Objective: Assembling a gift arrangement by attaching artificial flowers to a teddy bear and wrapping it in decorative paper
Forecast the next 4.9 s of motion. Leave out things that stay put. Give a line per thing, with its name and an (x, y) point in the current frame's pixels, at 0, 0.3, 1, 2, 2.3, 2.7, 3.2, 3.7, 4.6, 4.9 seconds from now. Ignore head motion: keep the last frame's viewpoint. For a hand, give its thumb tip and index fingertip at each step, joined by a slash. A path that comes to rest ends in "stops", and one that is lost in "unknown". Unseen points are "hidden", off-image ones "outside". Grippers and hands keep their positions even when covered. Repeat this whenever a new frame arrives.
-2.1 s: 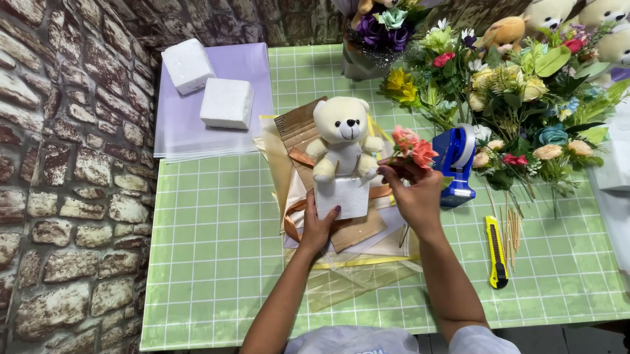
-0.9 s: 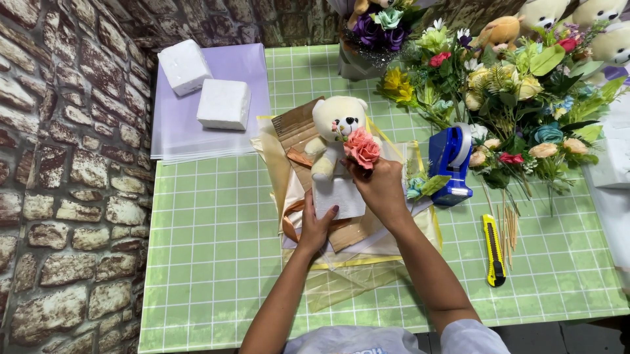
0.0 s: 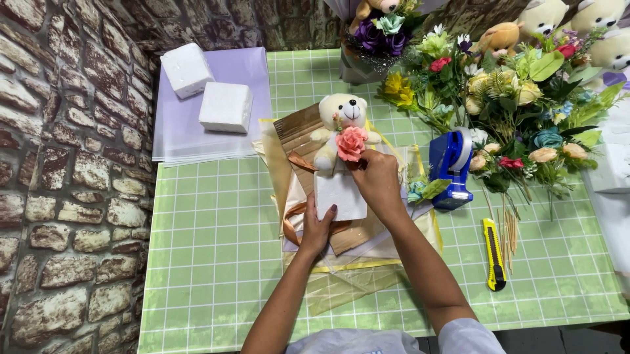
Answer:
coral pink artificial rose: (351, 144) (351, 153) (347, 157) (355, 166) (357, 164) (357, 164) (348, 167) (343, 161) (339, 156) (340, 156)
teal flower sprig with green leaves: (420, 191) (420, 191) (420, 191) (420, 191) (420, 191) (420, 191) (420, 191) (420, 191) (422, 187) (428, 152)
right hand: (348, 158)/(353, 167) (347, 169)/(357, 170) (373, 160)/(377, 145) (337, 148)/(337, 118) (352, 140)/(349, 95) (359, 187)/(356, 145) (347, 183)/(341, 158) (340, 194)/(341, 142) (412, 206)/(414, 210) (411, 174)/(411, 168)

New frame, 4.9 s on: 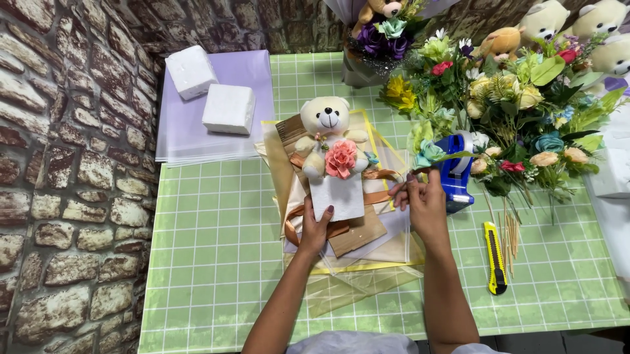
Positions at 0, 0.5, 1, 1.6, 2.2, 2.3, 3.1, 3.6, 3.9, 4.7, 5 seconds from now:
coral pink artificial rose: (342, 158) (341, 158) (346, 160) (344, 162) (352, 166) stops
teal flower sprig with green leaves: (428, 153) (417, 107) (390, 130) (378, 134) (367, 132) (364, 134) (357, 137) (385, 140) (391, 135) (389, 133) (386, 136)
right hand: (411, 176)/(412, 171) (375, 146)/(375, 141) (362, 157)/(364, 155) (363, 163)/(362, 155) (368, 163)/(367, 163) (368, 166)/(371, 164) (355, 167)/(378, 114) (374, 147)/(390, 136) (383, 141)/(403, 125) (370, 146)/(386, 147) (375, 163)/(380, 150)

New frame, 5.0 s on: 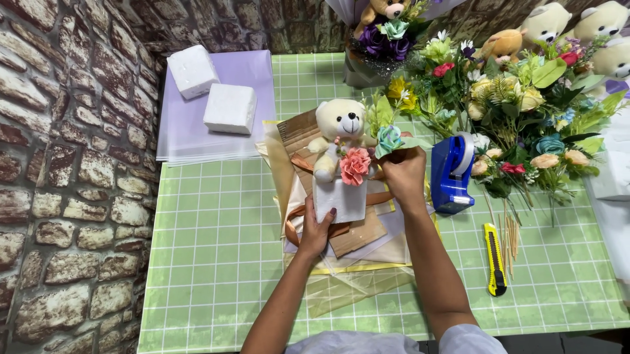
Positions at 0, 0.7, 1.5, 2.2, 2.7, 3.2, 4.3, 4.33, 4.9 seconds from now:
coral pink artificial rose: (354, 165) (355, 167) (355, 166) (365, 172) (369, 189) (364, 181) stops
teal flower sprig with green leaves: (388, 138) (385, 143) (378, 144) (400, 173) (397, 193) (396, 190) (391, 181) (391, 181) (402, 172)
left hand: (334, 209)/(324, 191) (337, 209)/(325, 190) (337, 210)/(325, 190) (307, 198)/(299, 185) (314, 202)/(301, 177) (349, 221)/(324, 179) stops
right hand: (376, 164)/(382, 151) (381, 167)/(380, 146) (374, 164)/(375, 159) (380, 192)/(388, 175) (380, 208)/(383, 194) (393, 201)/(445, 182) (383, 188)/(382, 191) (383, 188)/(382, 191) (378, 187)/(376, 190)

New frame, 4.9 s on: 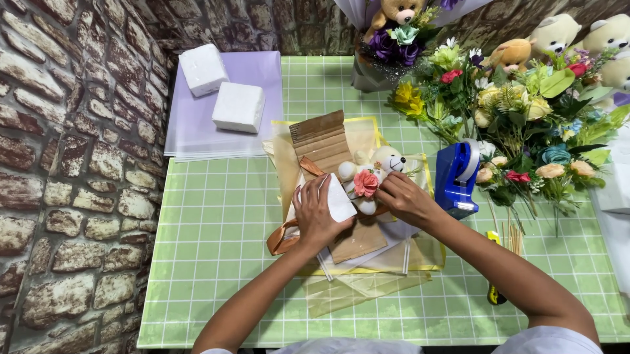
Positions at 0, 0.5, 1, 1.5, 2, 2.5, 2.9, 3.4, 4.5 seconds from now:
cream teddy bear on white foam block: (342, 194) (342, 193) (342, 193) (342, 194) (341, 194) (340, 193) (345, 194) (357, 204) (340, 192)
coral pink artificial rose: (365, 183) (365, 183) (365, 183) (365, 183) (368, 183) (394, 169) (398, 192) (418, 197) (421, 185)
teal flower sprig with green leaves: (406, 177) (406, 174) (406, 175) (401, 182) (395, 189) stops
left hand: (349, 219)/(329, 177) (350, 220)/(330, 177) (350, 219)/(330, 177) (351, 221)/(338, 178) (353, 221)/(345, 189) (350, 220)/(344, 190) (365, 230)/(359, 197) (397, 211)/(400, 221) (348, 191)/(342, 177)
right hand: (381, 191)/(379, 193) (380, 188)/(378, 192) (377, 192)/(374, 194) (381, 195)/(378, 196) (366, 203)/(379, 174) (403, 176)/(397, 169) (409, 193)/(401, 189) (388, 211)/(395, 200) (399, 194)/(409, 191)

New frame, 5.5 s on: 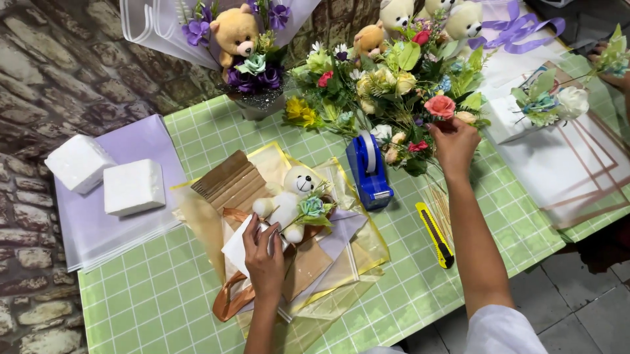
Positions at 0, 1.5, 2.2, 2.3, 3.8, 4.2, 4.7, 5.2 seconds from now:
cream teddy bear on white foam block: (261, 231) (266, 220) (277, 225) (274, 223) (281, 234) (282, 231) stops
coral pink artificial rose: (440, 107) (456, 112) stops
white artificial rose: (382, 133) (428, 117) (302, 208) (303, 219) (290, 185) (321, 174) (325, 175) (321, 182)
left hand: (275, 236)/(276, 226) (281, 228)/(285, 218) (259, 234)/(246, 223) (277, 245)/(238, 213) (274, 239)/(276, 234) (298, 249)/(260, 222) (297, 260)/(250, 224) (298, 260)/(254, 222)
right hand: (426, 126)/(435, 120) (433, 130)/(438, 118) (315, 222)/(316, 217) (316, 228)/(314, 223) (290, 221)/(276, 217) (289, 204)/(293, 211) (294, 204)/(300, 211) (295, 214)/(298, 220)

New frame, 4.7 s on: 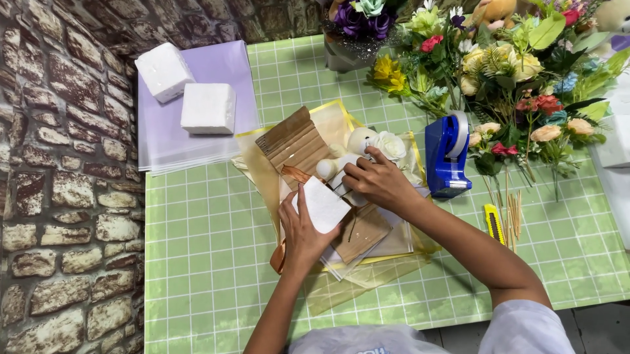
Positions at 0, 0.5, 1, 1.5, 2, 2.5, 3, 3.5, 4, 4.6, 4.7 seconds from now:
white artificial rose: (389, 147) (379, 154) (369, 144) (361, 156) (359, 167) (353, 169) stops
right hand: (350, 171)/(353, 179) (345, 182)/(348, 189) (360, 169)/(357, 175) (346, 181)/(343, 185) (367, 182)/(353, 168) (355, 190)/(344, 172) (377, 194)/(383, 181) (374, 187)/(377, 185) (364, 188)/(370, 192) (361, 185)/(366, 191) (360, 184)/(364, 189)

